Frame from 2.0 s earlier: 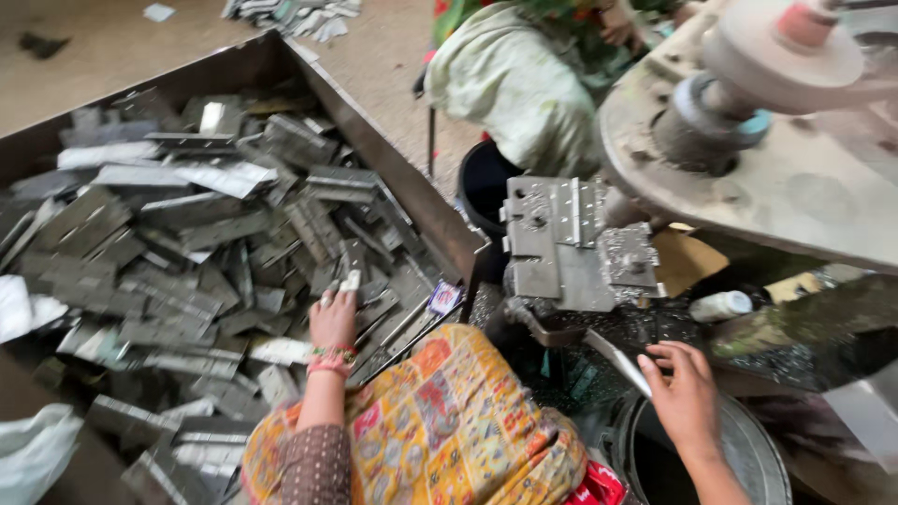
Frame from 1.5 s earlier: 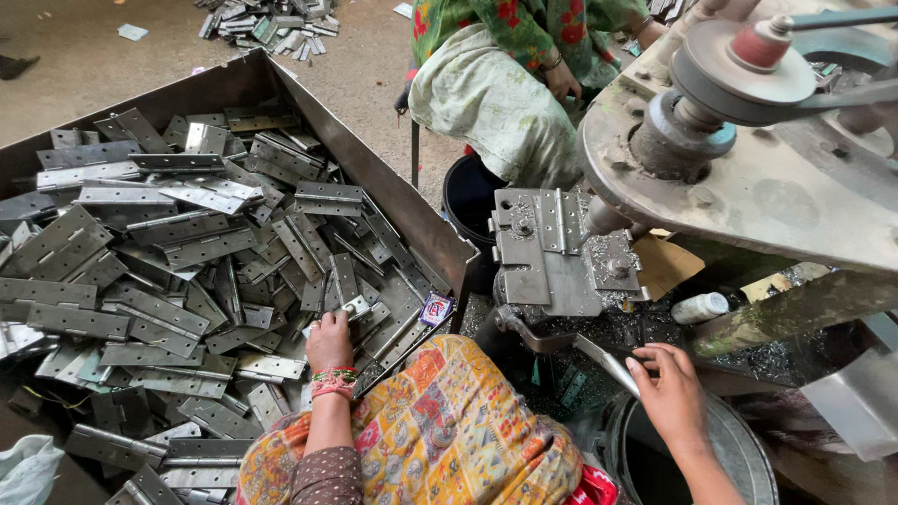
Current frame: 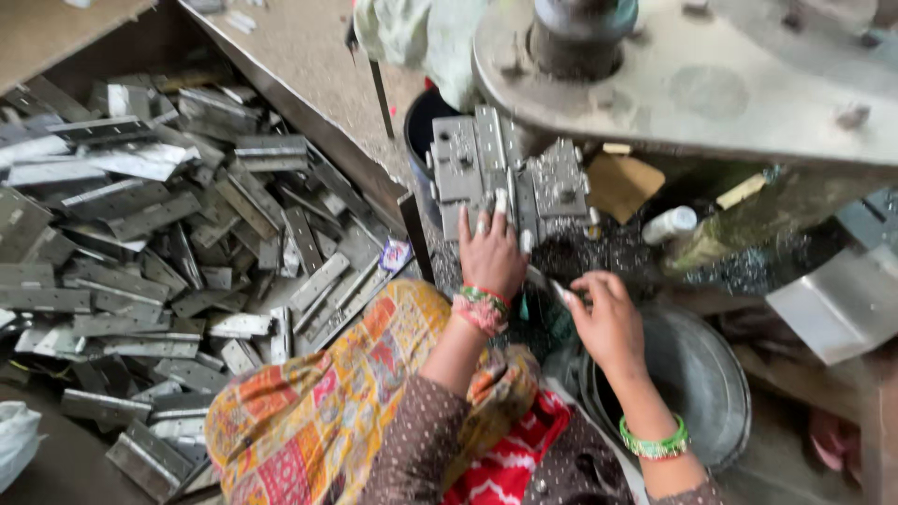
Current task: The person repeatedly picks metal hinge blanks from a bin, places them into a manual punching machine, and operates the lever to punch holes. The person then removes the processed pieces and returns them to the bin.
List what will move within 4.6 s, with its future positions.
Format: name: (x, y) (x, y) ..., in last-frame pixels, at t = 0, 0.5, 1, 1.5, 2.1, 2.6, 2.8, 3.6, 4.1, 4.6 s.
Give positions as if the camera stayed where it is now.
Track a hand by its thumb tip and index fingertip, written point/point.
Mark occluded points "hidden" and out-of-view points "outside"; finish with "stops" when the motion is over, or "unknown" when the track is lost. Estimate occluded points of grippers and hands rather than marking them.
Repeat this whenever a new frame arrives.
metal machine lever handle: (558, 292) (554, 312) (555, 312) (557, 317) (556, 318) (584, 293) (577, 296) (574, 297) (567, 298) (550, 315)
steel hinge: (508, 208) (507, 200) (504, 182) (509, 165) (504, 160) (535, 234) (552, 253) (483, 210) (510, 204) (505, 201)
left hand: (524, 250)/(507, 226) (514, 244)/(507, 228) (510, 233)/(504, 224) (516, 216)/(512, 213) (501, 195)/(499, 194) (532, 266)/(529, 243) (531, 271)/(536, 255) (483, 230)/(471, 206) (536, 235)/(509, 215) (516, 246)/(502, 226)
right hand: (570, 295)/(580, 284) (556, 342)/(574, 321) (558, 340)/(575, 323) (561, 340)/(580, 324) (555, 340)/(570, 336) (593, 268)/(609, 257) (599, 270)/(615, 256) (604, 275)/(609, 264) (583, 284)/(594, 275) (549, 340)/(570, 321)

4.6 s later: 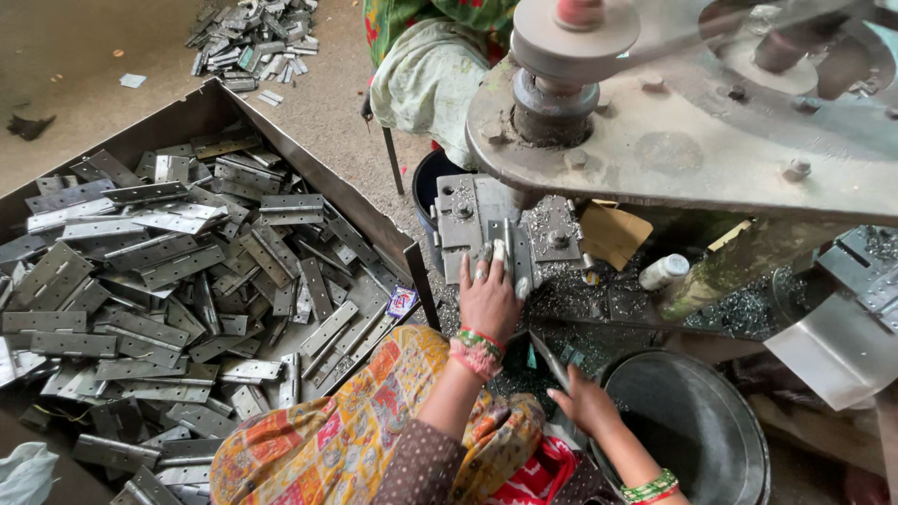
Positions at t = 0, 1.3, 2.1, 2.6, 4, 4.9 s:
metal machine lever handle: (551, 362) (557, 350) (565, 341) (568, 335) (550, 325) (552, 333)
steel hinge: (507, 250) (500, 210) (502, 203) stops
left hand: (516, 292)/(502, 273) (509, 260)/(503, 257) (400, 270)/(382, 254) (329, 279)/(314, 273) (337, 318)/(327, 298) (334, 331)/(322, 319)
right hand: (550, 387)/(571, 368) (554, 377)/(579, 368) (584, 329)/(596, 316) (588, 322)/(599, 310) (568, 318)/(576, 309) (567, 326)/(579, 317)

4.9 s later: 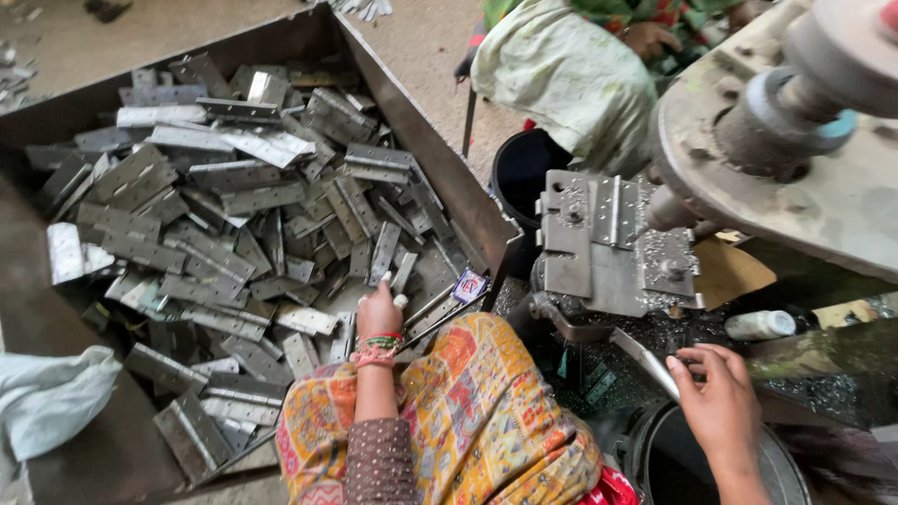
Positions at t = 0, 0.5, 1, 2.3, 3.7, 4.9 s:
metal machine lever handle: (650, 363) (648, 366) (650, 362) (649, 346) (662, 366) (622, 382)
steel hinge: (615, 212) (615, 212) (615, 212) (615, 212) (614, 203) (608, 190)
steel hinge: (384, 293) (396, 282) (412, 337) (669, 361) (622, 270) (617, 251)
left hand: (395, 301)/(384, 286) (404, 303)/(395, 291) (427, 365)/(403, 344) (637, 398)/(631, 356) (615, 316)/(607, 301) (610, 297)/(603, 287)
right hand: (671, 361)/(683, 353) (670, 366)/(683, 359) (671, 363)/(683, 356) (680, 362)/(669, 348) (669, 361)/(678, 347) (619, 409)/(643, 394)

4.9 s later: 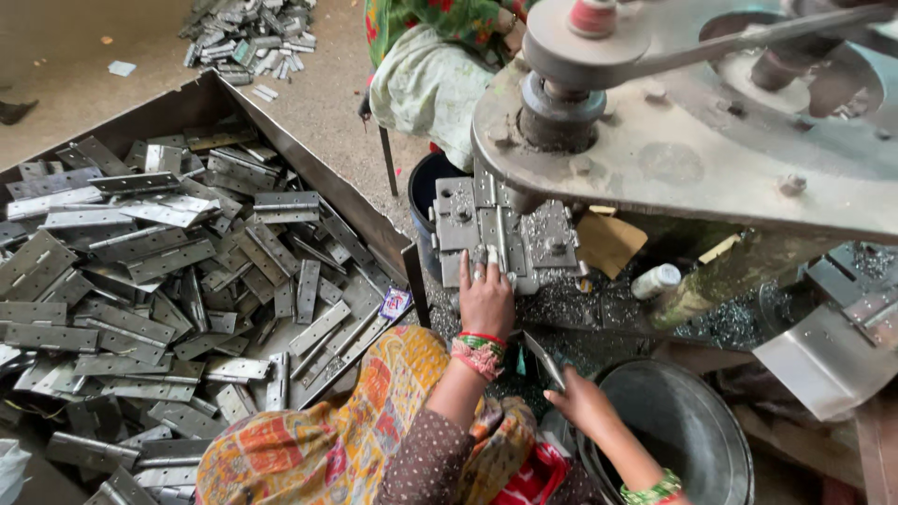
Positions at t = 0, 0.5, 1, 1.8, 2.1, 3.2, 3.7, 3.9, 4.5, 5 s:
metal machine lever handle: (544, 361) (545, 363) (543, 372) (548, 354) (565, 354) (561, 352) (548, 347) (543, 359) stops
steel hinge: (500, 240) (499, 226) (500, 227) (495, 211) (521, 289) (483, 258) (504, 255) (505, 255) (504, 258) (499, 237)
left hand: (500, 283)/(497, 275) (499, 268)/(492, 260) (501, 269)/(498, 265) (499, 249)/(493, 250) (517, 317)/(513, 300) (485, 283)/(466, 266) (524, 286)/(500, 268) (522, 284)/(501, 265) (514, 293)/(500, 274) (501, 268)/(496, 256)
right hand: (544, 386)/(565, 367) (545, 387)/(564, 386) (542, 393)/(558, 391) (547, 373)/(567, 371) (571, 331)/(588, 316) (583, 334)/(593, 326) (557, 350)/(576, 333) (540, 379)/(568, 364) (542, 388)/(560, 383) (543, 381)/(562, 376)

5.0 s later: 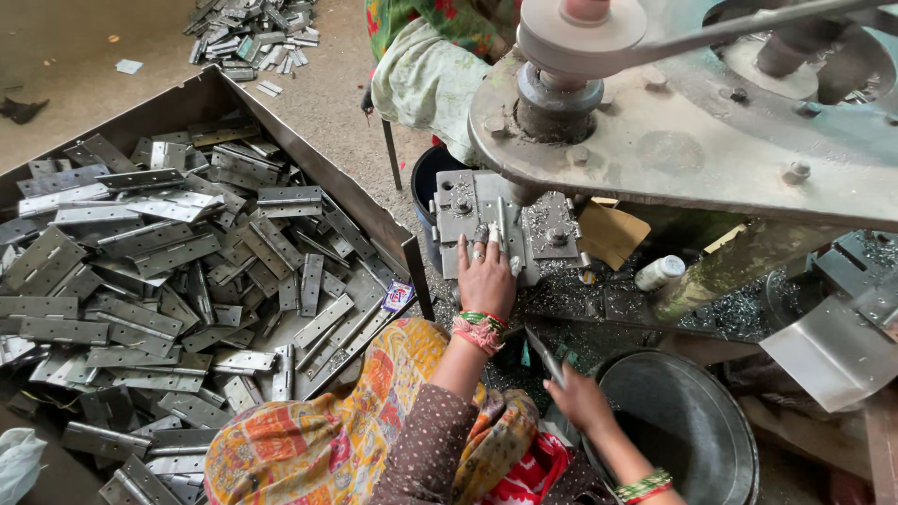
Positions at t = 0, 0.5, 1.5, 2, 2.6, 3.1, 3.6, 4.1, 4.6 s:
metal machine lever handle: (544, 356) (551, 339) (551, 353) (555, 333) (557, 330) (543, 333) (550, 342) (543, 363) (541, 368)
steel hinge: (501, 231) (503, 214) (497, 199) (497, 199) (497, 199) (497, 199) (497, 199) (491, 195) hidden
steel hinge: (323, 321) (323, 321) (323, 321) (325, 310) (323, 308) (376, 262) (504, 273) (501, 255) (494, 243)
left hand: (503, 262)/(498, 250) (503, 257)/(502, 247) (497, 262)/(499, 242) (321, 325)/(317, 309) (307, 324)/(307, 309) (360, 281)/(349, 263) (524, 317)/(504, 300) (511, 300)/(498, 274) (497, 280)/(491, 271)
right hand: (546, 376)/(566, 371) (549, 370)/(574, 364) (547, 381)/(569, 379) (571, 318)/(583, 307) (571, 319)/(587, 309) (556, 329)/(573, 315) (555, 335)/(568, 322) (545, 392)/(563, 374) (542, 392)/(561, 382)

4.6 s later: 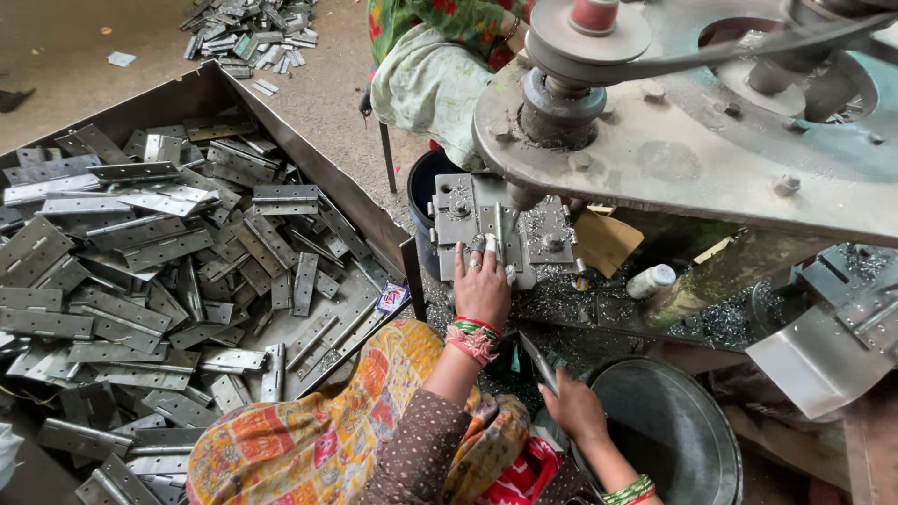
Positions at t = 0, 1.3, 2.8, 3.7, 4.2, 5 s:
metal machine lever handle: (539, 362) (548, 351) (561, 337) (552, 332) (551, 342) (547, 345)
steel hinge: (498, 236) (507, 193) (501, 250) (512, 232) (512, 227) (500, 197)
left hand: (499, 273)/(493, 265) (500, 236)/(498, 237) (520, 285)/(486, 252) (512, 268)/(505, 253) (512, 265)/(505, 252) (505, 242)/(500, 241)
right hand: (540, 385)/(558, 375) (545, 381)/(563, 377) (573, 325)/(592, 311) (551, 367)/(574, 356) (550, 371)/(574, 360) (546, 374)/(567, 372)

